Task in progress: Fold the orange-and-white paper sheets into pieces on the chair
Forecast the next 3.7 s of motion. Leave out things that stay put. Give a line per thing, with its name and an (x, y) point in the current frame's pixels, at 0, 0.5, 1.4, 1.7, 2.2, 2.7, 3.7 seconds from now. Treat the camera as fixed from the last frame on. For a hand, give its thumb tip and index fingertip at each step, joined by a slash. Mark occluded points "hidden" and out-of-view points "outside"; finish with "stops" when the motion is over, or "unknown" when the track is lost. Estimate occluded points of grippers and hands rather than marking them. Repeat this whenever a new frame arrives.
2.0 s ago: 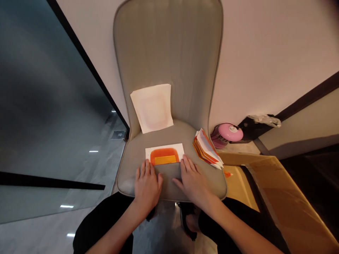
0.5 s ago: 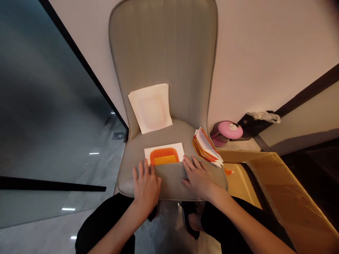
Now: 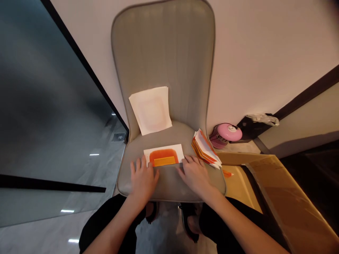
orange-and-white paper sheet: (164, 156) (165, 156) (167, 149) (171, 163) (172, 175) (171, 173) (168, 161)
left hand: (156, 169)/(150, 164) (165, 161)/(161, 152) (160, 158)/(161, 158) (168, 174)/(169, 173) (180, 184)/(175, 181) (173, 177)/(172, 175) (172, 174)/(169, 169)
right hand: (180, 168)/(182, 163) (174, 161)/(173, 150) (176, 147)/(176, 141) (182, 140)/(179, 143) (175, 154)/(173, 148) (176, 153)/(174, 153) (170, 147)/(169, 150)

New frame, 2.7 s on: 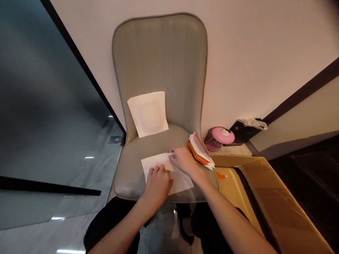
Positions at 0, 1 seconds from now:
orange-and-white paper sheet: (167, 174) (164, 163)
right hand: (172, 155)/(170, 155) (166, 149)/(165, 152)

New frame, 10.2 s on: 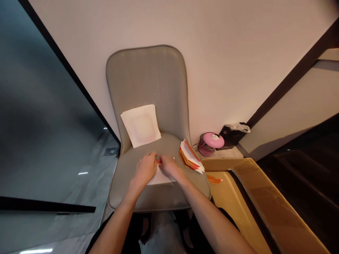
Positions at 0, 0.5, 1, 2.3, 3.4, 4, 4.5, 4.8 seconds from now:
orange-and-white paper sheet: (161, 174) (160, 172) (160, 173) (159, 179) stops
left hand: (156, 160)/(159, 159) (153, 174)/(149, 165) (157, 178)/(156, 166) unknown
right hand: (162, 164)/(160, 164) (164, 165)/(163, 164) (157, 159)/(157, 160) (160, 152)/(158, 154) (156, 189)/(152, 169) (159, 187)/(152, 164) stops

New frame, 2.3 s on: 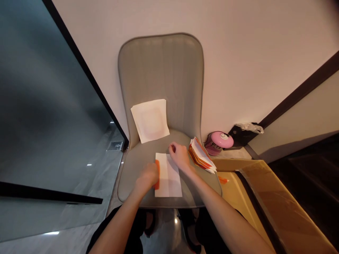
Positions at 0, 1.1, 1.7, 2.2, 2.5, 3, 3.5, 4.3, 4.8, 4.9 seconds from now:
right hand: (170, 147)/(167, 150) (165, 184)/(160, 165) (167, 183)/(160, 159) (167, 180)/(160, 161) (167, 181)/(161, 161) (166, 185)/(159, 160) (166, 185)/(160, 160) unknown

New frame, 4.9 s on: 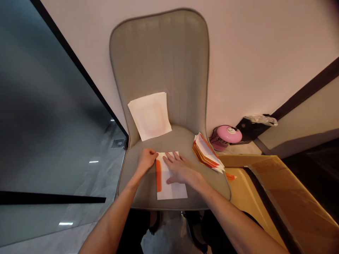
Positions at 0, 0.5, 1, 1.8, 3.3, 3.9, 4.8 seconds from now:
left hand: (157, 155)/(156, 158) (160, 158)/(160, 160) (163, 160)/(162, 160) (163, 154)/(162, 155) (164, 161)/(163, 166) (166, 162)/(165, 167) (166, 161)/(166, 167)

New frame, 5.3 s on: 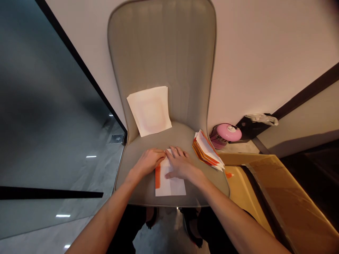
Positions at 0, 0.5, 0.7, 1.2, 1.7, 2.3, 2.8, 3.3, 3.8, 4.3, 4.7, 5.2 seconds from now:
left hand: (165, 158)/(165, 163) (165, 159)/(165, 163) (165, 158)/(164, 164) (165, 158)/(165, 162) (165, 158)/(166, 162) (165, 159)/(165, 162) (165, 159)/(166, 163) (162, 161)/(165, 165) (161, 166)/(165, 164) (160, 166)/(158, 167) (163, 165)/(162, 162) (162, 161)/(166, 162)

